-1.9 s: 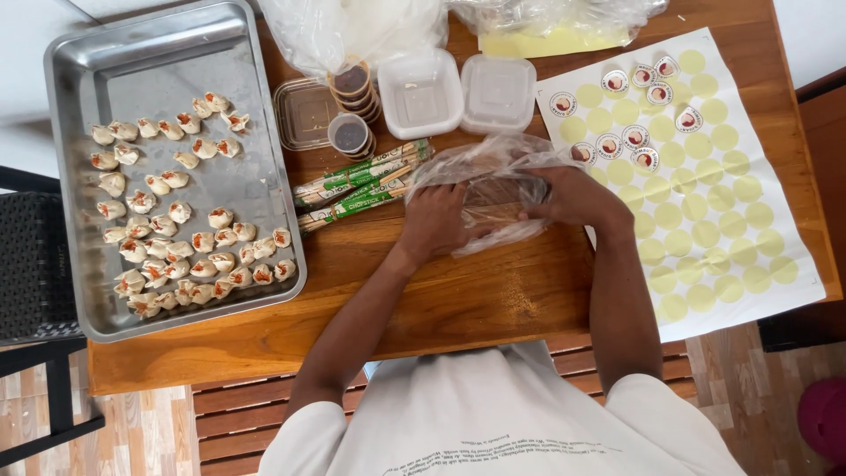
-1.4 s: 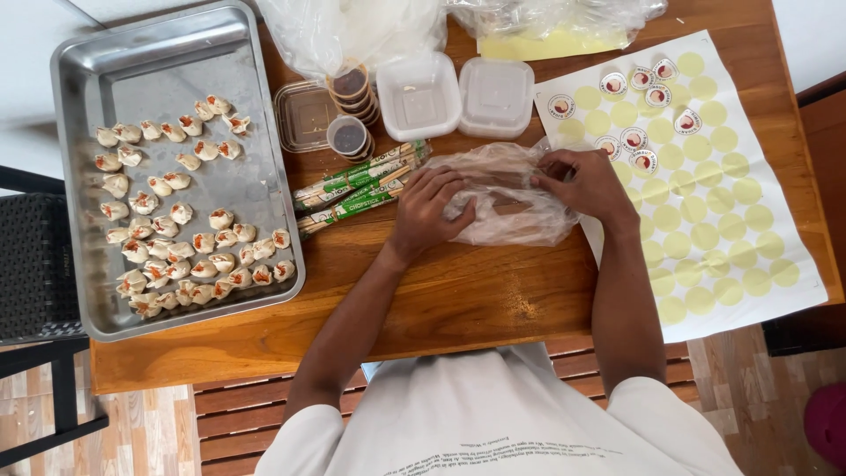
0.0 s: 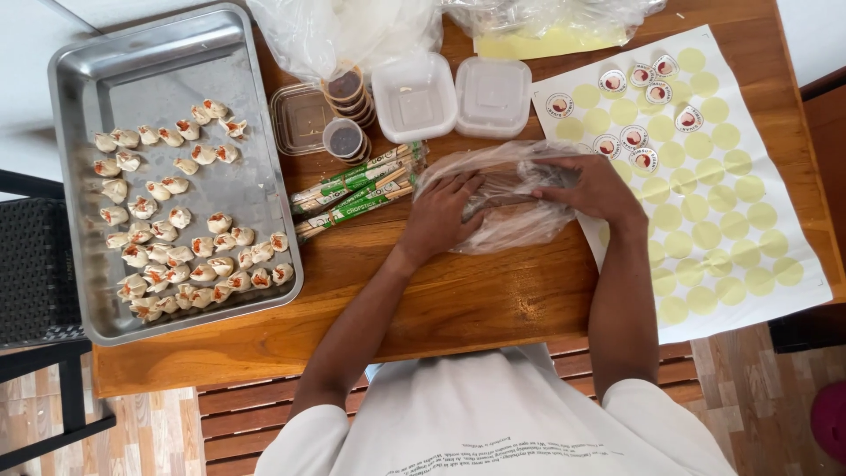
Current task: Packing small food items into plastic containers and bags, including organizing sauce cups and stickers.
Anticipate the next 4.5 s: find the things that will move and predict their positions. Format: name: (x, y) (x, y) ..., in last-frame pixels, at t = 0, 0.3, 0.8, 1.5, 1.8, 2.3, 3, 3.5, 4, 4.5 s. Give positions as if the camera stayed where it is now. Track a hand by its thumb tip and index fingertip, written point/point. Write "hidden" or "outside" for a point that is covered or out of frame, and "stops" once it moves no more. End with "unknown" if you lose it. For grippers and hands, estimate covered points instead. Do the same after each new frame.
clear square plastic container: (414, 95) (414, 95) (414, 95) (414, 95) (414, 95) (414, 95) (420, 97) (429, 95) (483, 75) (507, 183)
left hand: (486, 213)/(486, 177) (485, 217)/(485, 175) (481, 225)/(480, 175) (480, 225)/(481, 180) (478, 213)/(481, 188) (479, 218)/(478, 180) (479, 219)/(478, 181) (476, 216)/(479, 182) (477, 215)/(478, 181) (475, 216)/(458, 154)
right hand: (535, 193)/(535, 162) (561, 176)/(563, 156) (521, 216)/(516, 167) (514, 217)/(499, 180) (517, 210)/(509, 166) (451, 142)/(442, 124) (431, 132)/(425, 126) (474, 88)/(466, 95) (529, 97)/(520, 99) (509, 224)/(512, 215)

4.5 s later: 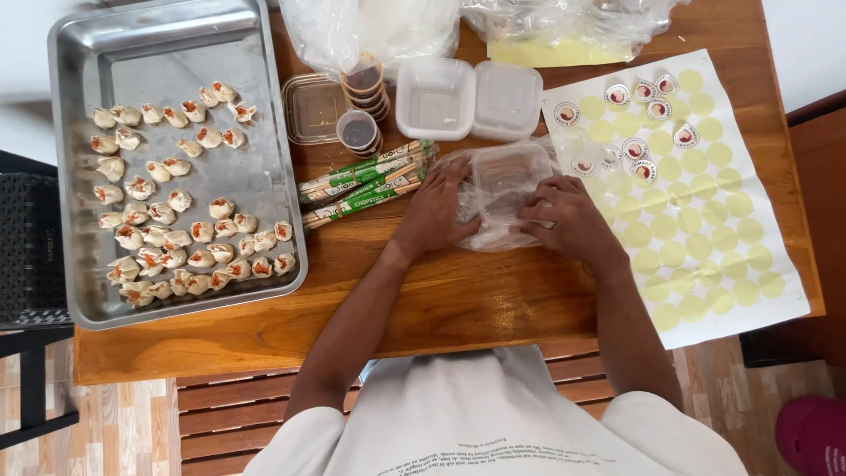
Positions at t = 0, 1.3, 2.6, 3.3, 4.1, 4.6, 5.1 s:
orange-topped dumpling: (208, 138) (208, 138) (208, 138) (208, 138) (208, 138) (201, 126) (197, 106)
left hand: (481, 216)/(468, 154) (481, 223)/(485, 164) (469, 214)/(485, 164) (371, 149)/(354, 132) (324, 141)/(309, 122) (218, 143)/(226, 116) (198, 105)/(195, 90)
right hand: (514, 225)/(518, 216) (479, 227)/(499, 182) (521, 169)/(526, 174) (457, 94)/(474, 93) (468, 156)/(447, 141) (477, 165)/(464, 161) (484, 159)/(473, 156)

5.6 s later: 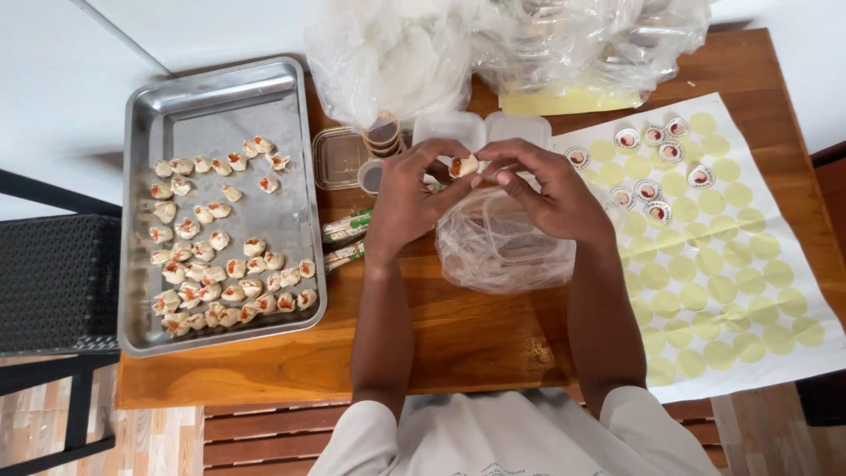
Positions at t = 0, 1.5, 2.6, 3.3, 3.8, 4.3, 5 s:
orange-topped dumpling: (463, 167) (486, 157) (498, 167) (489, 174) (460, 146) (496, 159) (490, 157)
left hand: (481, 179)/(469, 154) (489, 175)/(476, 153) (490, 189)/(482, 178) (488, 197)/(478, 171) (463, 163)/(450, 150) (491, 181)/(482, 166) (496, 180)/(484, 167)
right hand: (496, 176)/(478, 157) (498, 178)/(501, 157) (511, 180)/(502, 160) (504, 186)/(494, 165) (551, 164)/(544, 167) (509, 169)/(519, 161) (499, 176)/(501, 155)

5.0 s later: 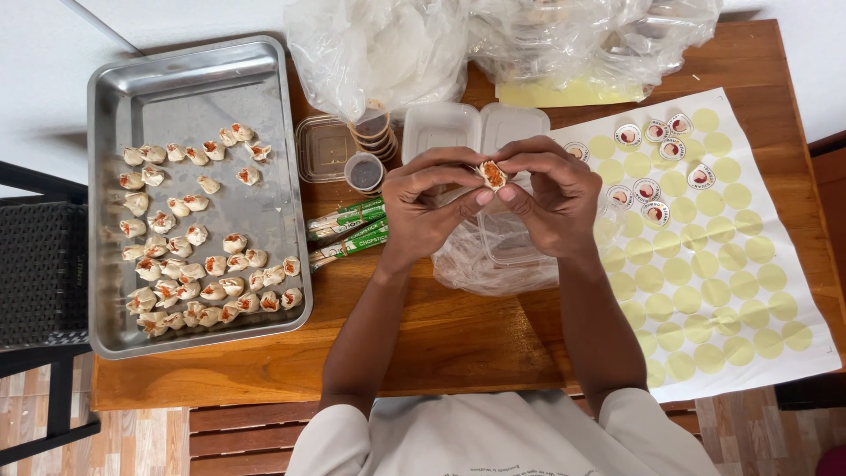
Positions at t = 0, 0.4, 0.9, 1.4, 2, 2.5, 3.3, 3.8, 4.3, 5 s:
orange-topped dumpling: (492, 175) (493, 176) (490, 170) (487, 171) (488, 174) (486, 175) (489, 178) (509, 211) (489, 214) (484, 215)
left hand: (496, 195)/(484, 181) (493, 190)/(481, 181) (481, 181)/(473, 166) (481, 182)/(468, 166) (484, 191)/(477, 163) (483, 187)/(478, 160) (499, 196)/(482, 171) (475, 200)/(469, 173) (478, 214)/(464, 210) (283, 185)/(267, 169)
right hand: (499, 187)/(503, 165) (500, 184)/(504, 161) (505, 171)/(507, 158) (498, 181)/(507, 170) (494, 184)/(505, 169) (493, 187)/(502, 170) (482, 196)/(494, 159) (512, 224)/(506, 209) (489, 220)/(484, 215) (487, 212)/(488, 196)

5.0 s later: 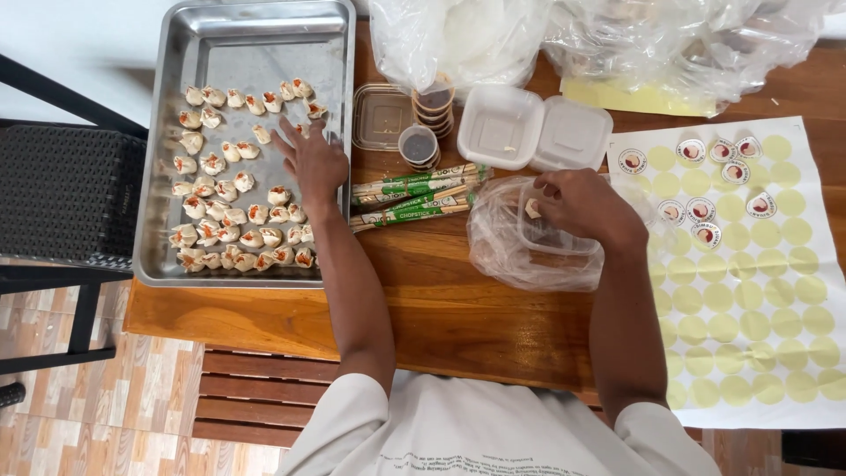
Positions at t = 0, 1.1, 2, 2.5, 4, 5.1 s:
orange-topped dumpling: (303, 134) (301, 134) (423, 99) (558, 161) (570, 158) (559, 155)
left hand: (336, 146)/(323, 128) (331, 145)/(314, 128) (424, 108)/(428, 104) (542, 174)/(548, 169) (543, 166)/(552, 136) (551, 158)/(546, 137)
right hand: (538, 205)/(540, 190) (533, 208)/(536, 191) (543, 190)/(542, 179) (559, 158)/(561, 135) (555, 174)/(571, 132) (545, 168)/(557, 141)

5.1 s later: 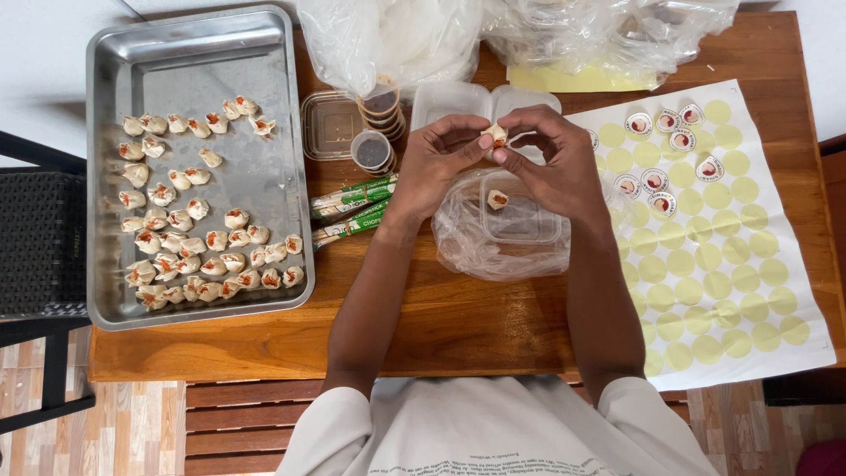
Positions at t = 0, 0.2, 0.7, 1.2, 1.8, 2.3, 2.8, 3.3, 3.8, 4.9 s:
orange-topped dumpling: (494, 138) (493, 137) (516, 126) (508, 132) (504, 137) (508, 139) (507, 141) (506, 141) (506, 154) (503, 154)
left hand: (496, 142)/(490, 122) (494, 142)/(484, 121) (482, 126)/(486, 112) (488, 136)/(481, 115) (509, 146)/(497, 122) (501, 141)/(498, 123) (500, 145)/(498, 128) (501, 151)/(499, 129) (498, 156)/(500, 140) (500, 163)/(496, 142)
right hand: (491, 152)/(500, 124) (487, 157)/(496, 121) (515, 134)/(508, 110) (520, 131)/(497, 120) (516, 132)/(496, 113) (517, 135)/(497, 114) (516, 136)/(496, 115) (515, 138)/(498, 116) (495, 174)/(514, 148) (506, 163)/(512, 141)

